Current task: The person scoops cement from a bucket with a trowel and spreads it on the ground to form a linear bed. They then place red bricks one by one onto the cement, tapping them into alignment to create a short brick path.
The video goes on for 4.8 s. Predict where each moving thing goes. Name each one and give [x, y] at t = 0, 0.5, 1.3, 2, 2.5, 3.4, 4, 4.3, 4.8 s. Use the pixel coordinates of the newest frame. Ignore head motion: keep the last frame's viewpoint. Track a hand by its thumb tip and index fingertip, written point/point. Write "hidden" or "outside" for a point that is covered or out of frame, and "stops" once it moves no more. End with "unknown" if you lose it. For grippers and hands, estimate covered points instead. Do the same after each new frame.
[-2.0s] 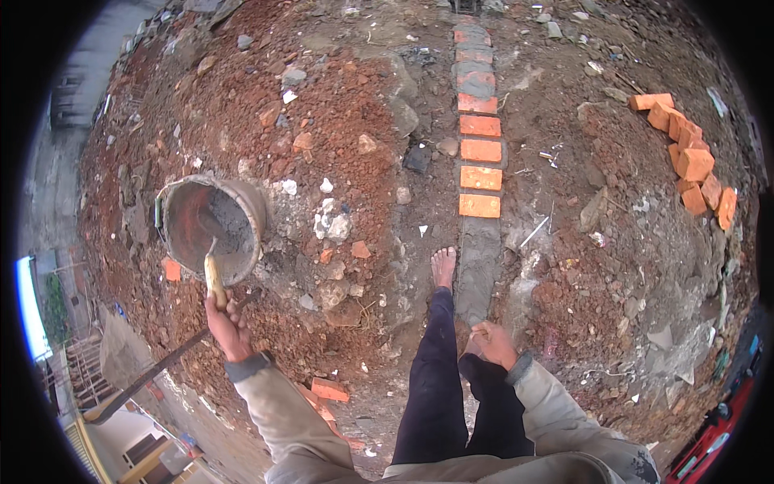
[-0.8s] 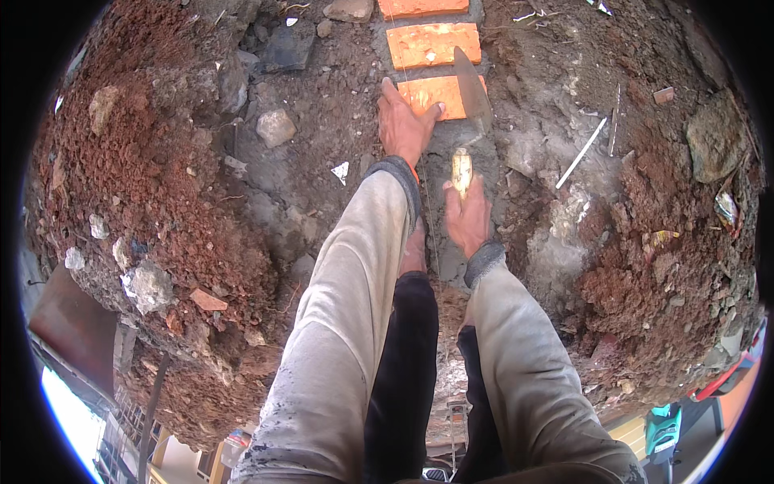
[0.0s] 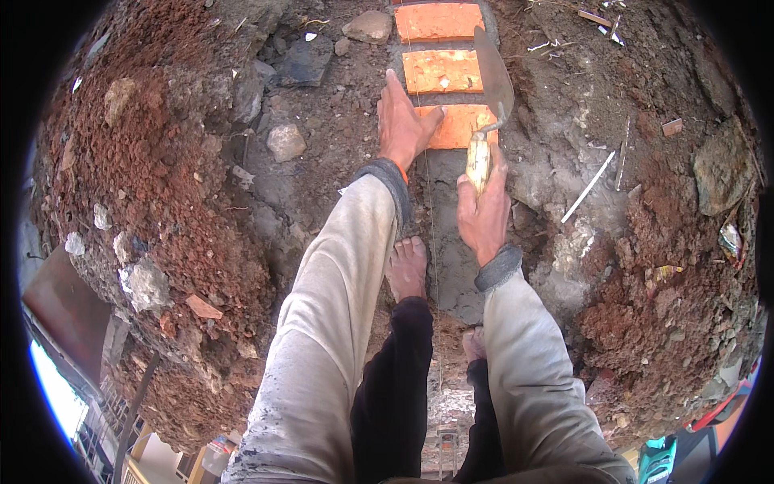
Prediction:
steel trowel with wooden handle: [492, 109] [476, 99] [521, 354] [478, 128] [476, 216] [547, 402] outside outside outside
mortar-stained bucket: [65, 312] [65, 312] [65, 312] [65, 312] [65, 312] [56, 295] hidden hidden hidden
left hand: [441, 111]/[386, 74] [441, 100]/[387, 74] [333, 395]/[318, 377] [326, 420]/[321, 403] [294, 413]/[293, 398] [79, 344]/[84, 335] unknown
right hand: [467, 178]/[496, 144] [463, 156]/[486, 122] [499, 403]/[498, 402] [457, 183]/[480, 161] [476, 295]/[497, 277] [540, 449]/[555, 437] outside outside outside

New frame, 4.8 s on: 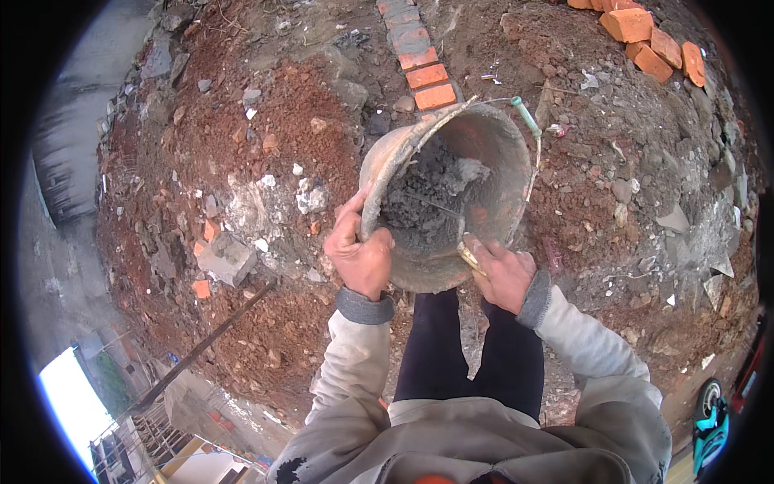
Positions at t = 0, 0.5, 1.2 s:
steel trowel with wooden handle: [452, 223] [382, 221] [360, 210]
mortar-stained bucket: [445, 196] [389, 171] [355, 161]
left hand: [379, 235]/[374, 229] [341, 210]/[338, 204] [311, 206]/[309, 198]
right hand: [478, 274]/[471, 237] [402, 254]/[406, 228] [376, 245]/[371, 222]

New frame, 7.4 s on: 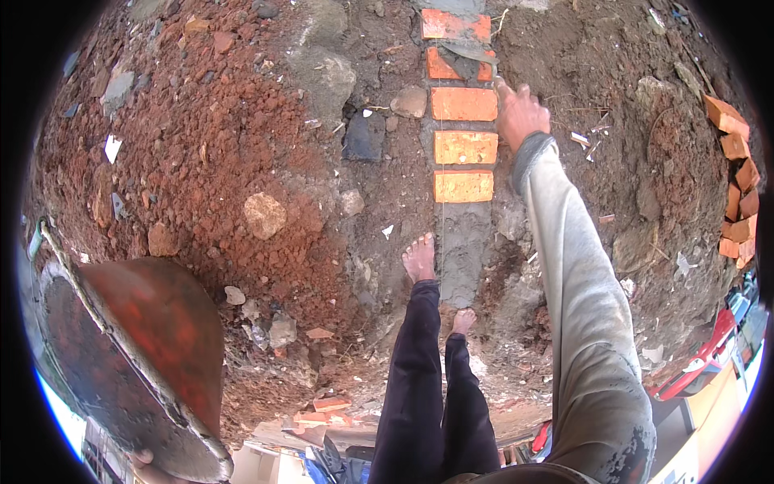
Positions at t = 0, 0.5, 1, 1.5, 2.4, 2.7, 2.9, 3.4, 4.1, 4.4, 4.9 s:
steel trowel with wooden handle: [484, 62] [512, 66] [501, 63] [518, 77] [494, 106] [501, 113] [508, 124] [500, 126] [477, 127] [472, 119] [486, 120]
right hand: [513, 110]/[504, 82] [540, 120]/[533, 90] [531, 119]/[520, 89] [541, 128]/[534, 99] [525, 155]/[516, 127] [527, 161]/[522, 132] [526, 167]/[524, 141] [505, 161]/[514, 148] [489, 157]/[490, 156] [484, 149]/[489, 144] [502, 148]/[510, 144]

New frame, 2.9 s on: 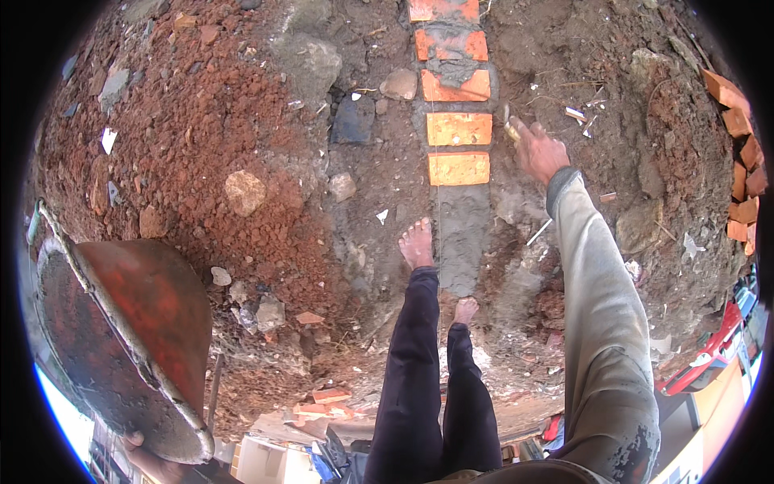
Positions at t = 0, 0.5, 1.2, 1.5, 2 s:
steel trowel with wooden handle: [498, 103] [492, 106] [467, 107] [461, 99] [476, 100]
right hand: [520, 145]/[517, 119] [498, 141]/[508, 128] [480, 137]/[483, 136] [475, 128]/[480, 124] [493, 127]/[503, 124]

